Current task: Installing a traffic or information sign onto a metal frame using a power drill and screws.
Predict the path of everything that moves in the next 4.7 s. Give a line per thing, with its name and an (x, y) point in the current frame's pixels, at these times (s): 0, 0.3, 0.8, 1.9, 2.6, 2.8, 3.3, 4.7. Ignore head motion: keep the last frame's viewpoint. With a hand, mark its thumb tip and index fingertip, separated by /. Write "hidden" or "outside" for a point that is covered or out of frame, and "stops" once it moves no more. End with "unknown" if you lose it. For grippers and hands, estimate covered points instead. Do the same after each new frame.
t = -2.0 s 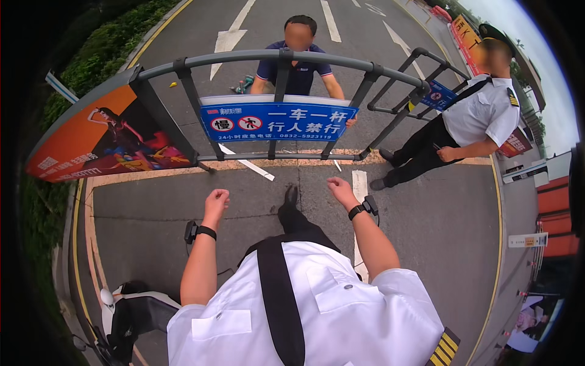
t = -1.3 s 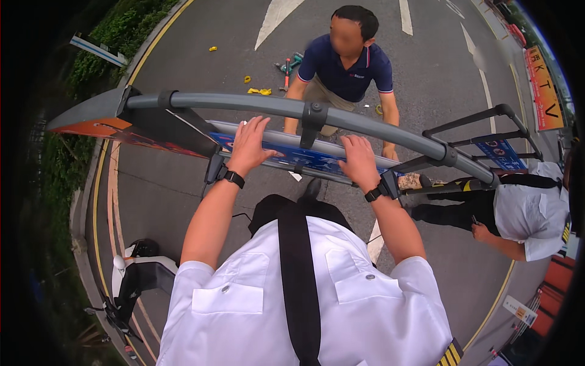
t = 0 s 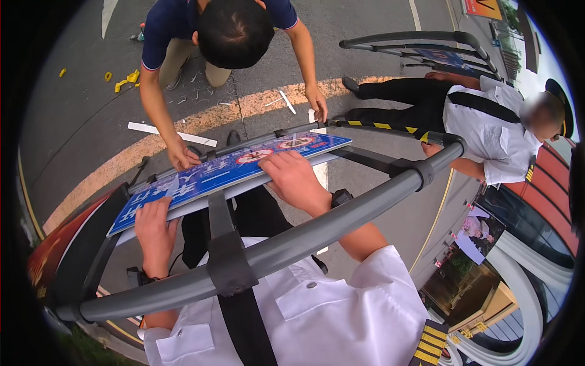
blue traffic sign: (227, 172) (219, 175) (206, 183) (216, 175) (219, 172) (220, 171) (216, 168) (213, 162)
left hand: (174, 220)/(168, 200) (174, 225)/(169, 202) (184, 220)/(177, 198) (185, 208)/(176, 195) (185, 191)/(171, 175) (185, 190)/(172, 176) (185, 187)/(172, 172) (190, 191)/(176, 175)
right hand: (271, 184)/(261, 165) (272, 186)/(261, 168) (282, 180)/(270, 162) (272, 174)/(267, 158) (263, 158)/(265, 143) (261, 162)/(264, 143) (263, 159)/(260, 139) (274, 155)/(274, 136)

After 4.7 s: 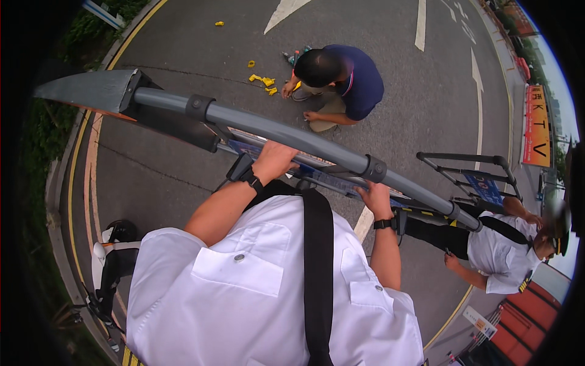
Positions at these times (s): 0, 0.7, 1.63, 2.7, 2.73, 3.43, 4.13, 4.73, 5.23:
blue traffic sign: (320, 165) hidden (312, 168) (310, 165) (310, 165) (314, 166) (313, 165) (308, 165) (308, 164)
left hand: (296, 167)/(296, 151) (297, 167)/(295, 153) (290, 178)/(294, 164) (293, 174)/(297, 164) (291, 176)/(296, 163) (286, 175)/(292, 158) (283, 177)/(293, 158) (285, 179)/(295, 161) (291, 171)/(297, 159)
right hand: (355, 191)/(362, 178) (354, 194)/(362, 177) (359, 203)/(361, 186) (365, 204)/(365, 185) (364, 204)/(365, 185) (360, 199)/(362, 182) (361, 201)/(362, 182) (364, 205)/(363, 185) (366, 205)/(364, 186)

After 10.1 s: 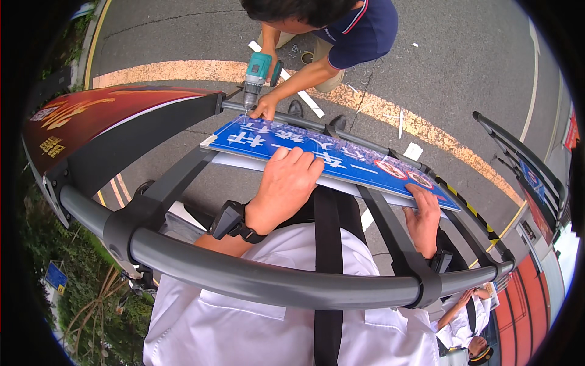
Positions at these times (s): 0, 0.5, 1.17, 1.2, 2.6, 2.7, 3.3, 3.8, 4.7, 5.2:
blue traffic sign: (333, 156) (332, 157) (331, 157) (332, 157) (355, 167) (357, 168) (366, 169) (365, 169) (371, 169) (341, 163)
left hand: (309, 181)/(317, 167) (313, 175)/(315, 171) (308, 185)/(318, 164) (308, 185)/(318, 164) (288, 179)/(304, 158) (287, 178)/(304, 159) (279, 178)/(298, 157) (278, 178)/(297, 157) (282, 171)/(296, 152) (307, 181)/(313, 163)
right hand: (407, 209)/(409, 187) (406, 209)/(409, 187) (407, 208)/(409, 187) (407, 208)/(409, 187) (397, 206)/(401, 186) (396, 207)/(402, 187) (395, 208)/(401, 187) (393, 209)/(400, 187) (389, 202)/(395, 186) (401, 207)/(405, 188)

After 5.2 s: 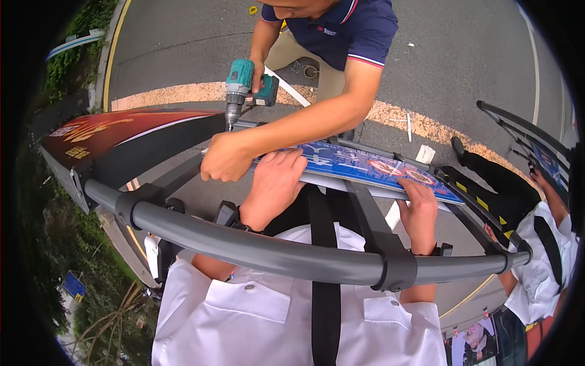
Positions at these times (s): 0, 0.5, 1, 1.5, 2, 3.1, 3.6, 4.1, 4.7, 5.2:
blue traffic sign: (331, 162) (326, 162) (325, 165) (325, 167) (324, 168) (320, 169) (319, 170) (321, 167) (351, 163) (374, 166)
left hand: (300, 181)/(302, 163) (305, 183)/(307, 168) (306, 177)/(305, 173) (305, 180)/(305, 172) (305, 182)/(305, 171) (303, 184)/(305, 172) (303, 183)/(305, 171) (303, 183)/(305, 170) (284, 184)/(292, 161) (322, 184)/(345, 148)
right hand: (401, 203)/(401, 182) (406, 205)/(404, 181) (410, 208)/(407, 184) (410, 212)/(406, 187) (410, 212)/(407, 189) (413, 216)/(406, 191) (413, 216)/(407, 190) (413, 215)/(407, 189) (392, 203)/(394, 183) (387, 194)/(388, 183)

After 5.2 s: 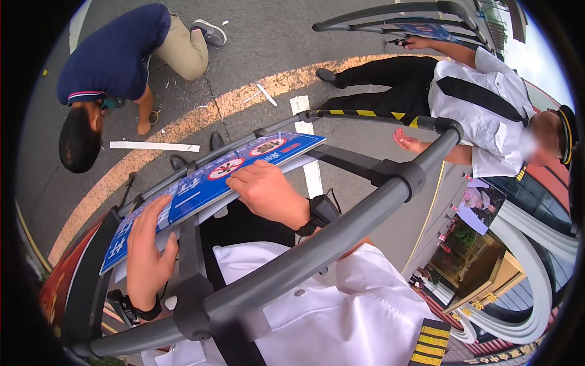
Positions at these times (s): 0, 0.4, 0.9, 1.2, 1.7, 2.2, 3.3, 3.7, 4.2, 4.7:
blue traffic sign: (203, 186) (211, 179) stops
left hand: (172, 239)/(161, 199) (218, 216)/(211, 182) (213, 203)/(209, 187) (212, 203)/(205, 197) (212, 198)/(206, 196) (215, 195)/(206, 197) (210, 202)/(207, 196) (213, 199)/(207, 196) (213, 200)/(205, 200) (213, 199)/(204, 193)
right hand: (241, 193)/(232, 184) (233, 193)/(230, 187) (234, 193)/(230, 186) (235, 194)/(230, 186) (247, 188)/(242, 182) (246, 188)/(244, 182) (310, 184)/(315, 170) (313, 163)/(315, 136) (313, 163)/(314, 141) (306, 159)/(306, 139)

